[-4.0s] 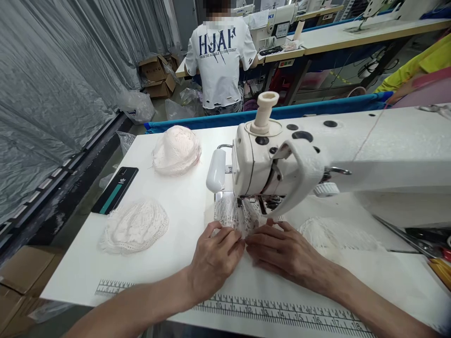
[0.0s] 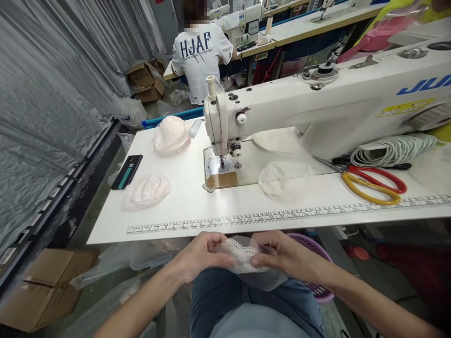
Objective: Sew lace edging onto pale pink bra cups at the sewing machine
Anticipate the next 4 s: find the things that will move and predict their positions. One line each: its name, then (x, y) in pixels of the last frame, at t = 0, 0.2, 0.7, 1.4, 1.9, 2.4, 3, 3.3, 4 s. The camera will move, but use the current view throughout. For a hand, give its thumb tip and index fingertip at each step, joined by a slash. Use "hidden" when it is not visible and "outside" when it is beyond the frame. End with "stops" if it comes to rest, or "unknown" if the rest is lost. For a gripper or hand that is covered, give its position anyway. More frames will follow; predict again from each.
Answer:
pale pink lace bra cup piece: (244, 259) (246, 265) (245, 259) (248, 256) (247, 253) (247, 256) (247, 259) (251, 261) (253, 265)
left hand: (239, 259)/(237, 252) (247, 267)/(241, 263) (245, 257)/(241, 257) (251, 270)/(249, 260) (247, 255)/(240, 253) (251, 259)/(247, 257) (244, 249)/(243, 258) (250, 258)/(246, 256) (251, 254)/(242, 256)
right hand: (249, 262)/(260, 265) (254, 268)/(259, 273) (263, 266)/(268, 272) (258, 250)/(265, 262) (257, 248)/(267, 259) (252, 253)/(264, 264) (253, 257)/(259, 265) (253, 257)/(258, 266) (271, 276)/(263, 265)

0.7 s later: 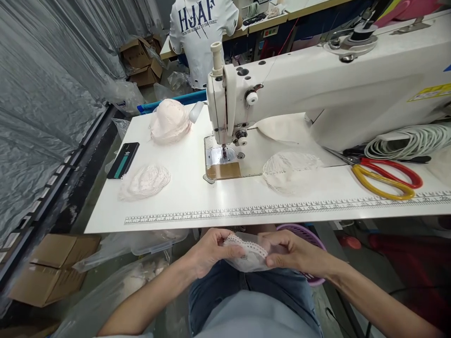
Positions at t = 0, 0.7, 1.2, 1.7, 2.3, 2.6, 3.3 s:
pale pink lace bra cup piece: (247, 253) (249, 250) (249, 246) (249, 250) (248, 253) (252, 255) (255, 259)
left hand: (247, 252)/(243, 250) (253, 265)/(250, 253) (248, 249)/(241, 246) (253, 254)/(248, 250) (246, 243)/(244, 251) (252, 253)/(247, 249) (253, 249)/(243, 250)
right hand: (266, 262)/(270, 266) (261, 245)/(267, 255) (259, 242)/(269, 252) (255, 247)/(266, 258) (255, 251)/(261, 258) (255, 251)/(260, 260) (273, 271)/(265, 259)

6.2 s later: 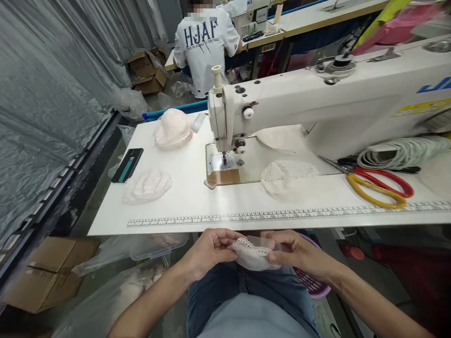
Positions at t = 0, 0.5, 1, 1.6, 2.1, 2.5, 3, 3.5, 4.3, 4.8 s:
pale pink lace bra cup piece: (254, 254) (250, 256) (249, 259) (255, 262) (254, 268) (255, 279) (243, 264) (228, 233) (223, 178) (218, 174)
left hand: (246, 258)/(246, 240) (246, 253)/(242, 251) (251, 262)/(249, 258) (254, 258)/(254, 258) (252, 254)/(244, 256) (267, 258)/(262, 260) (256, 247)/(255, 247) (234, 214)/(229, 215) (221, 169)/(224, 172) unknown
right hand: (268, 257)/(271, 264) (265, 259)/(271, 267) (260, 262)/(264, 268) (265, 264)/(269, 272) (280, 283)/(279, 284) (278, 254)/(264, 247) (263, 247)/(248, 249) (250, 226)/(238, 228) (232, 171)/(228, 178) (239, 164)/(230, 165)

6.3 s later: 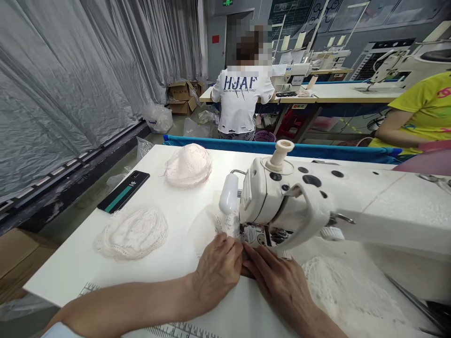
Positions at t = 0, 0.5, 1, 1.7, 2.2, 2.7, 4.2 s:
pale pink lace bra cup piece: (220, 227) (231, 228) (238, 283) outside outside outside outside
left hand: (234, 251)/(240, 252) (236, 248)/(243, 237) (233, 265)/(243, 251) outside unknown
right hand: (252, 257)/(247, 249) (245, 253)/(248, 250) (252, 272)/(246, 266) outside unknown

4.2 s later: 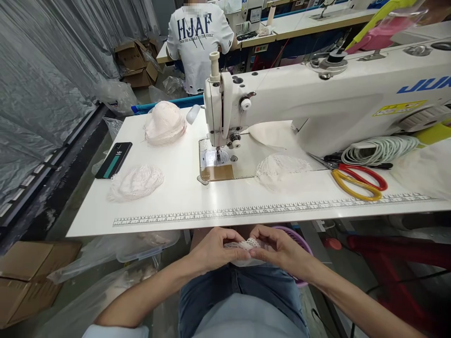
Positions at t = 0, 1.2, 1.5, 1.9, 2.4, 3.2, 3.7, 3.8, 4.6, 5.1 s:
pale pink lace bra cup piece: (248, 252) (246, 259) (242, 255) (240, 254) (225, 238) (212, 185) (221, 179) (219, 179) (210, 167) (209, 156)
left hand: (254, 254)/(249, 252) (251, 256)/(245, 260) (248, 264)/(244, 254) (245, 261)/(240, 253) (225, 219)/(223, 224) (224, 165)/(221, 168) (221, 168)/(223, 168) (220, 172)/(223, 169) (208, 167)/(216, 159) (206, 166)/(210, 172)
right hand: (248, 251)/(255, 249) (248, 264)/(253, 262) (247, 256)/(256, 262) (244, 254)/(255, 260) (232, 228)/(247, 240) (236, 171)/(225, 173) (234, 171)/(224, 172) (233, 171)/(222, 172) (226, 175)/(219, 167) (227, 173)/(220, 168)

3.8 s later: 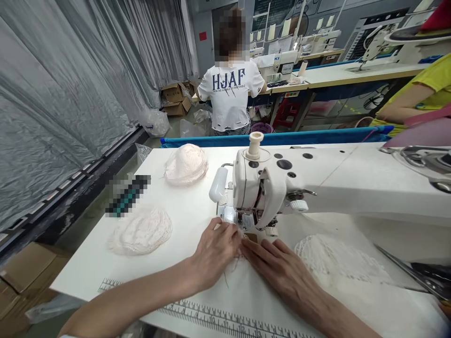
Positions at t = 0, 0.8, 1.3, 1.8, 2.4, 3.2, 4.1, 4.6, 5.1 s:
pale pink lace bra cup piece: (237, 259) (226, 233) (226, 218) (228, 220) (226, 216) (213, 234) outside outside outside
left hand: (238, 246)/(243, 243) (223, 229)/(235, 222) (221, 234)/(226, 242) (225, 241)/(226, 244) (224, 235)/(226, 240) (206, 252)/(210, 236) outside outside (217, 318)/(215, 296)
right hand: (258, 256)/(242, 249) (247, 257)/(237, 238) (249, 255)/(239, 241) (250, 253)/(242, 245) (249, 251)/(240, 238) (244, 282)/(237, 278) outside outside outside/(232, 324)

